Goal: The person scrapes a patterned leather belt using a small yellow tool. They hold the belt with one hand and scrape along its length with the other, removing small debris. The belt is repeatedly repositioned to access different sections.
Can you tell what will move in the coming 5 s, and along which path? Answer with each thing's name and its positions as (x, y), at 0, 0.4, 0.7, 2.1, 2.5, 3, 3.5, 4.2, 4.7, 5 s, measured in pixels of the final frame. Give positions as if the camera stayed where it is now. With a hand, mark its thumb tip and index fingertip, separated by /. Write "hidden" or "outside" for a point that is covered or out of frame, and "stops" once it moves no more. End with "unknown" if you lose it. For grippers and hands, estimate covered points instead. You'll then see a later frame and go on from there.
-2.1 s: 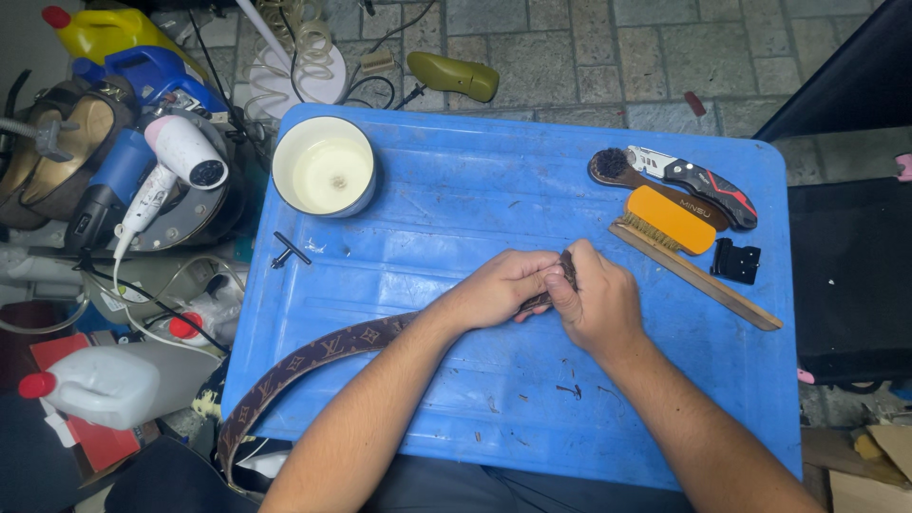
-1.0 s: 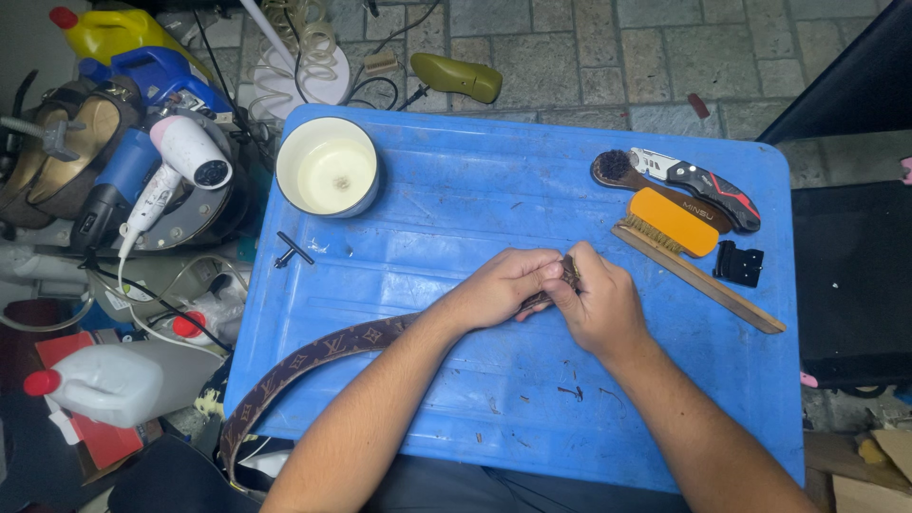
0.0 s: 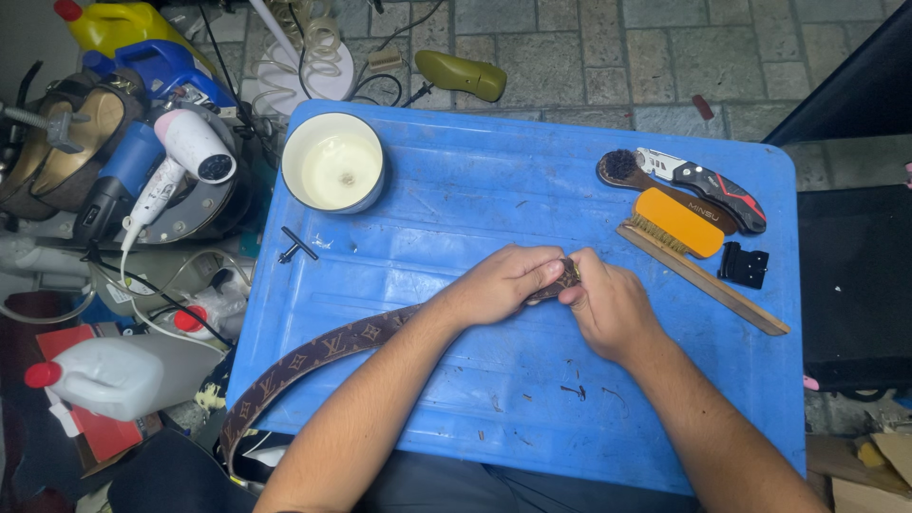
small yellow-handled blade tool: hidden hidden (585, 265) (591, 276) (589, 276) (588, 275) (589, 273) (593, 273) (596, 278) (598, 280)
left hand: (562, 267)/(553, 285) (559, 260)/(553, 285) (558, 265)/(555, 270) (560, 283)/(551, 269) (560, 278)/(552, 265) (562, 271)/(553, 257) (563, 265)/(554, 261) (573, 275)/(562, 268) stops
right hand: (561, 286)/(567, 273) (560, 281)/(566, 267) (586, 271)/(570, 266) (571, 291)/(584, 264) (570, 287)/(571, 255) (569, 281)/(574, 256) (570, 276)/(572, 256) (586, 277)/(581, 264) (585, 287)/(583, 278) (582, 284)/(582, 275)

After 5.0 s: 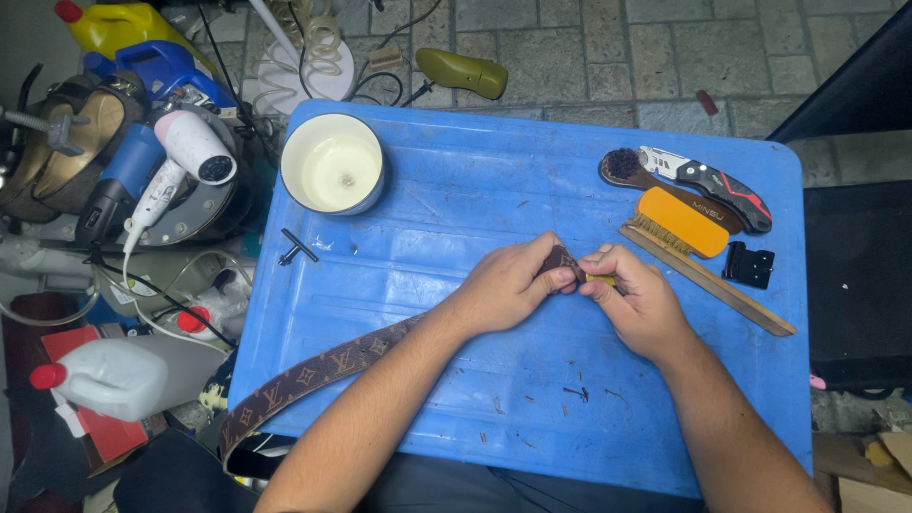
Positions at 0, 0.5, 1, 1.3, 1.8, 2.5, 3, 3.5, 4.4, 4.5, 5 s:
small yellow-handled blade tool: (600, 279) (599, 277) (594, 274) (601, 278) (599, 275) (595, 273) (594, 269) (591, 267) (611, 254) (616, 252) (600, 275)
left hand: (572, 274)/(559, 268) (573, 272)/(553, 262) (560, 267)/(556, 274) (570, 276)/(555, 269) (571, 273)/(556, 264) (571, 273)/(558, 264) (569, 273)/(560, 272) (569, 272)/(551, 264) (558, 246)/(560, 252) (553, 242)/(556, 246) (544, 248)/(539, 240)
right hand: (583, 283)/(583, 274) (580, 280)/(581, 271) (582, 281)/(580, 271) (580, 282)/(578, 273) (579, 276)/(582, 269) (581, 275)/(579, 267) (584, 278)/(583, 268) (584, 274)/(581, 258) (619, 238)/(611, 235) (623, 235)/(612, 226) (565, 272)/(566, 242)

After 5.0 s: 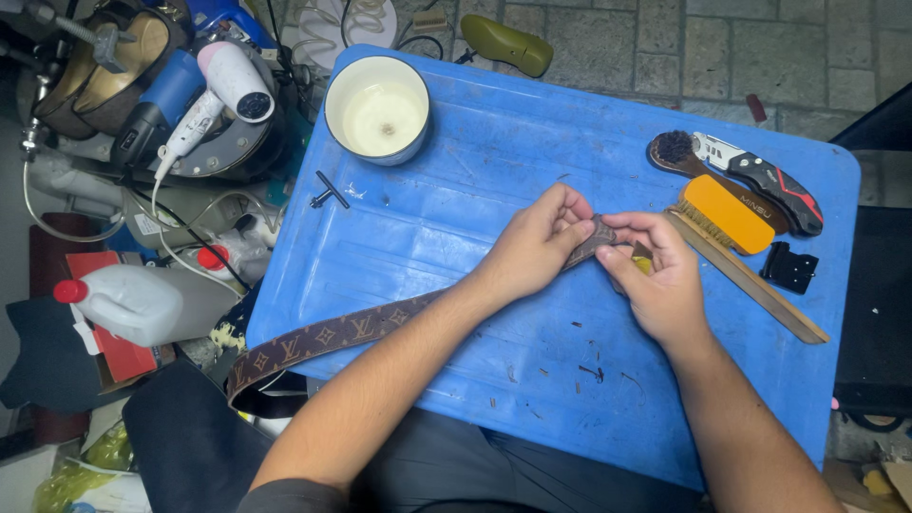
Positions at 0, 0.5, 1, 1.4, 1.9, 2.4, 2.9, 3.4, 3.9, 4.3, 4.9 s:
brown patterned leather belt: (388, 319) (510, 303) (567, 289) (515, 337) (490, 325) (490, 332) stops
small yellow-handled blade tool: (641, 262) (702, 252) (683, 260) (677, 262) (640, 285) (593, 288) (593, 292) (593, 291) (589, 291) (591, 295) (590, 302)
left hand: (588, 228)/(583, 220) (494, 334)/(480, 300) (602, 298)/(590, 266) (588, 269)/(582, 248) (564, 240)/(554, 214) (570, 218)/(566, 203) (574, 228)/(575, 207) (574, 226)/(572, 204) (569, 226)/(576, 210) stops
right hand: (604, 255)/(611, 225) (662, 233)/(674, 211) (646, 240)/(651, 218) (636, 249)/(641, 223) (636, 267)/(632, 238) (602, 253)/(584, 249) (597, 254)/(580, 253) (600, 252)/(582, 248) (594, 256)/(582, 255) (596, 257)/(583, 254) (592, 263)/(582, 254)

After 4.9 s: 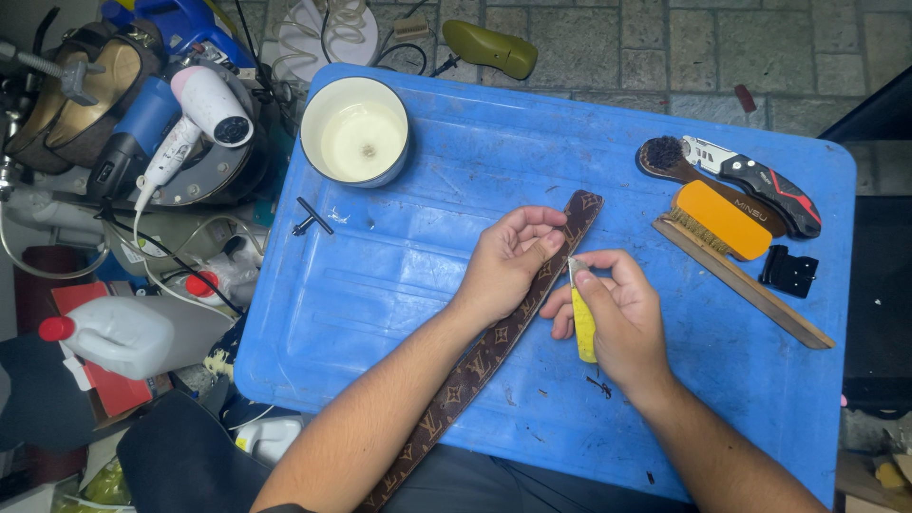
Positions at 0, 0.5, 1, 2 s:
small yellow-handled blade tool: (583, 313) (581, 312) (576, 314) (568, 332)
right hand: (582, 274)/(573, 264) (579, 272)/(574, 270) (574, 268)/(567, 279) (557, 290)/(545, 299)

